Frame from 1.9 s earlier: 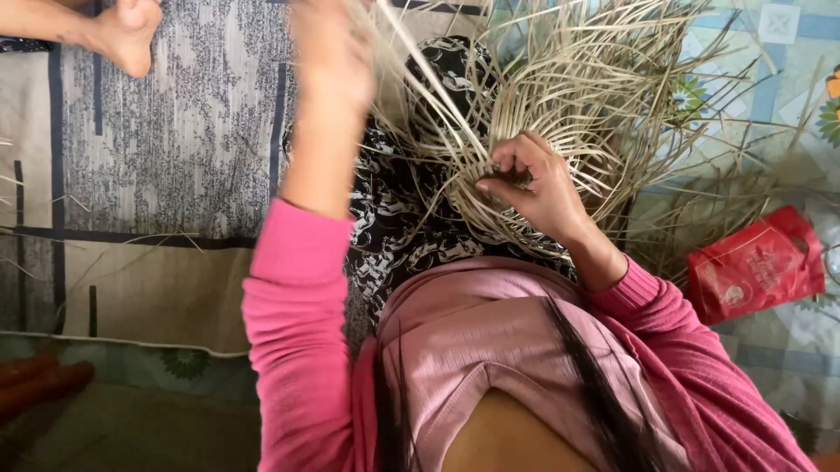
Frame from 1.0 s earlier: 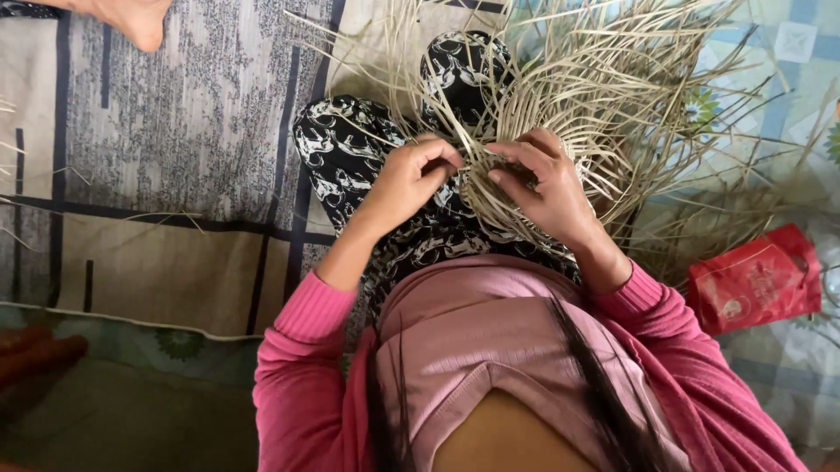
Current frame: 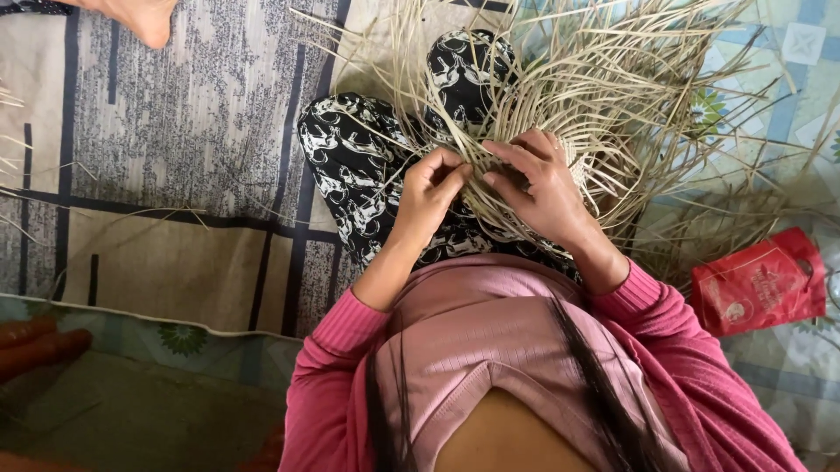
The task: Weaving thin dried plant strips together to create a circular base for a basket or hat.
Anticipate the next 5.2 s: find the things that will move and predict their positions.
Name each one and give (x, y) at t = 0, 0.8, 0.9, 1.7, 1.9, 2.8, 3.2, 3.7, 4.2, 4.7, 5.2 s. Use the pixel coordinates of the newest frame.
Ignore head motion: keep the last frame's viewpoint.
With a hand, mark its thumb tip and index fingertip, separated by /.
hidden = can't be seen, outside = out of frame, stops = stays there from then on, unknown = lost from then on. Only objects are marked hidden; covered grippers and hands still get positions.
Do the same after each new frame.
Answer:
partly woven straw base with loose strips: (551, 149) (546, 154) (546, 152) (547, 151) (538, 152) (540, 166) (526, 161) (526, 163) (530, 159) (556, 143) (568, 146)
left hand: (472, 166)/(469, 174) (467, 175)/(465, 176) (463, 174)/(462, 178) (464, 176)/(464, 173) (461, 171)/(461, 166) (484, 182)/(457, 162) (471, 161)/(468, 161) (448, 176)/(433, 180) (471, 178)/(469, 193) (527, 167)/(514, 188) (513, 187)/(519, 202)
right hand: (487, 176)/(485, 146) (467, 150)/(478, 115) (456, 161)/(455, 153) (466, 174)/(478, 177) (478, 213)/(479, 206) (569, 192)/(580, 189) (487, 223)/(515, 221) (489, 221)/(520, 226) (493, 222)/(514, 219) (501, 236)/(518, 200) (524, 198)/(541, 170)

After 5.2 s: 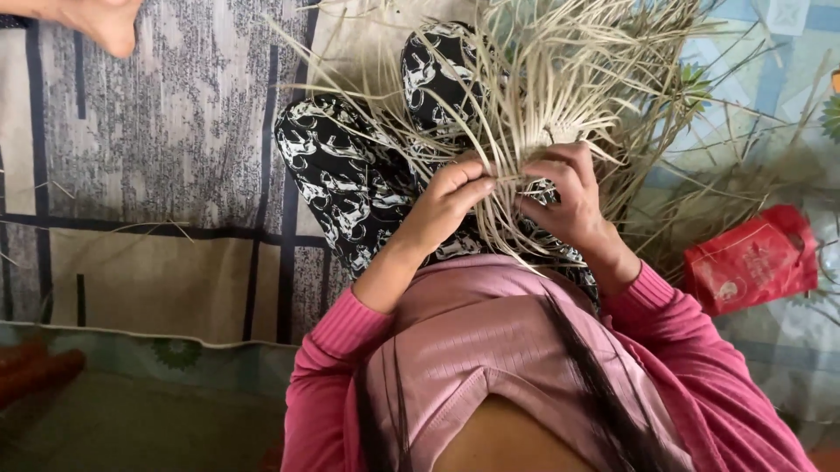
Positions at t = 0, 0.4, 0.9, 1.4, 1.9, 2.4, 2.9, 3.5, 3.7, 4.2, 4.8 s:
left hand: (494, 183)/(501, 199) (492, 186)/(499, 168) (491, 189)/(493, 174) (492, 198)/(494, 194) (493, 197)/(491, 199) (492, 189)/(491, 191) (467, 197)/(481, 196) (494, 201)/(489, 191) (488, 195)/(491, 188) (482, 192)/(489, 192) (482, 190)/(486, 189)
right hand: (508, 192)/(523, 163) (509, 184)/(500, 190) (500, 185)/(501, 186) (500, 212)/(487, 203) (495, 191)/(493, 180) (503, 188)/(510, 172) (499, 192)/(491, 191) (495, 195)/(484, 194) (497, 192)/(488, 184) (501, 194)/(494, 196) (496, 204)/(482, 198)

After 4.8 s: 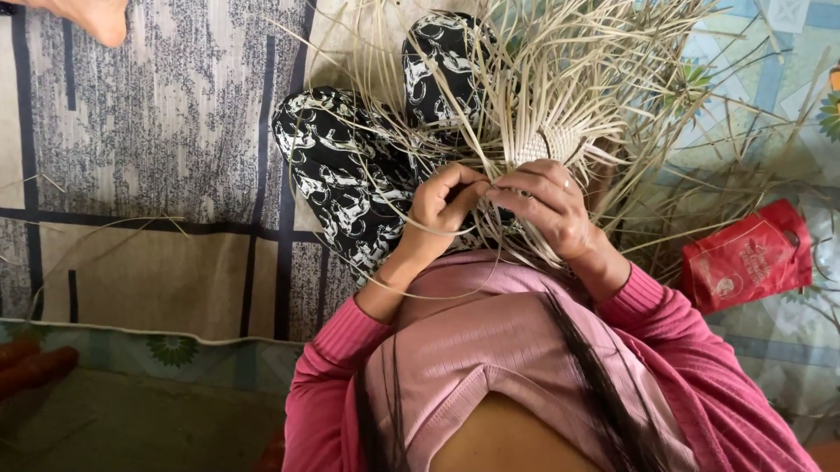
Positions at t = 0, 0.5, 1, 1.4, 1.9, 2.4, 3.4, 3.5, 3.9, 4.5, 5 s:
right hand: (500, 201)/(485, 194) (497, 179)/(484, 166) (501, 191)/(489, 194) (491, 182)/(485, 176) (500, 188)/(491, 197) (503, 173)/(490, 168) (502, 219)/(492, 214) (504, 206)/(508, 188) (512, 192)/(505, 189) (513, 171)/(507, 165) (503, 198)/(500, 192)

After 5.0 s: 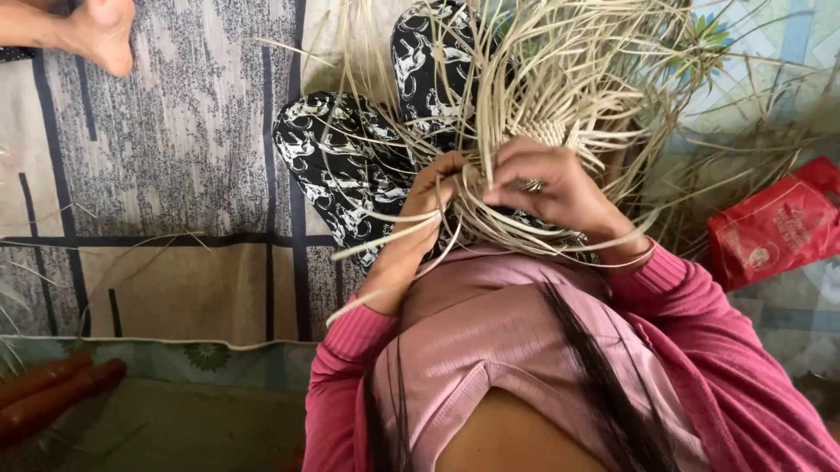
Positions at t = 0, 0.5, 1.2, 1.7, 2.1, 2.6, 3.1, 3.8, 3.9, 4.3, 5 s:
partly woven straw base with loose strips: (530, 139) (537, 137) (541, 154) (519, 140) (509, 128) (506, 126) (513, 124) (540, 98) (554, 89) (557, 69) (534, 99)
left hand: (466, 174)/(477, 179) (468, 152)/(486, 156) (475, 140)/(488, 149) (466, 148)/(477, 160) (472, 141)/(476, 159) (456, 130)/(458, 147) (303, 74)/(343, 99) (428, 153)/(429, 123) (430, 150)/(426, 110) (423, 118)/(457, 113) outside
right hand: (494, 192)/(490, 185) (458, 216)/(465, 171) (655, 105)/(598, 126) (747, 50)/(831, 28) (462, 207)/(467, 138) (485, 202)/(511, 193) (480, 203)/(501, 201) (500, 201)/(506, 156) (505, 196)/(510, 156) (503, 179)/(507, 159) (497, 203)/(476, 185)

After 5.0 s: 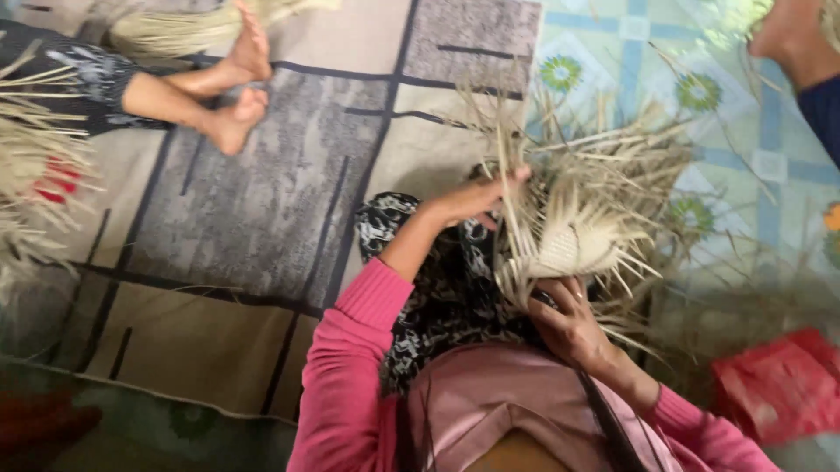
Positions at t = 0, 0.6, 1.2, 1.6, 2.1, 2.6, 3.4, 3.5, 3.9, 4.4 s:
partly woven straw base with loose strips: (571, 244) (553, 249) (539, 238) stops
left hand: (522, 168)/(531, 165) (454, 126)/(464, 131) (430, 255)/(438, 255) (477, 275)/(475, 251) (404, 239)/(409, 231) (409, 218)/(413, 211) (454, 253)/(460, 252) (451, 249)/(457, 248) (282, 189)/(290, 174) (435, 147)/(431, 158)
right hand: (532, 317)/(519, 298) (517, 317)/(503, 301) (521, 299)/(510, 295) (529, 296)/(518, 295) (526, 296)/(517, 295) (527, 298)/(517, 296) (518, 298)/(511, 294) (519, 298)/(511, 294) (525, 302)/(516, 292) (517, 300)/(513, 293)

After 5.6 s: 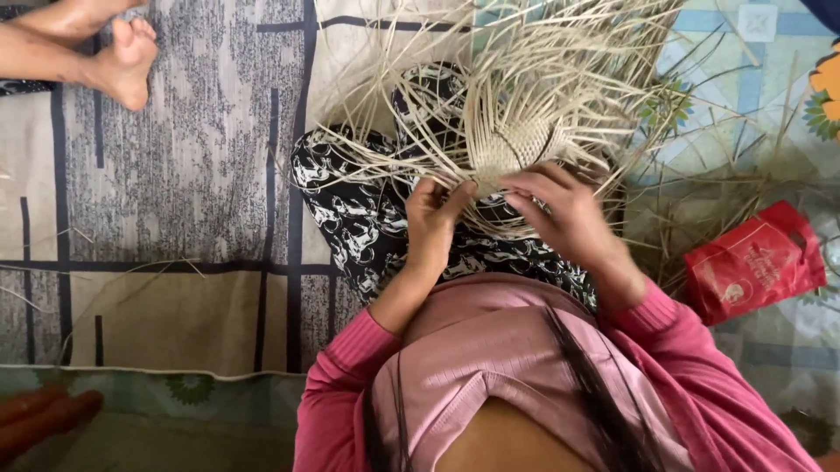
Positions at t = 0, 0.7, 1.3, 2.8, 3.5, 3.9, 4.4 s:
partly woven straw base with loose strips: (517, 144) (519, 149) (515, 149) (508, 165) (508, 161) (520, 154) (517, 169)
left hand: (472, 189)/(462, 190) (471, 148)/(455, 105) outside (471, 187)/(464, 193) (474, 192)/(469, 206) (477, 194)/(478, 209) (472, 208)/(475, 203)
right hand: (506, 205)/(499, 185) (479, 195)/(472, 189) (473, 196)/(459, 183) (452, 158)/(460, 165) unknown

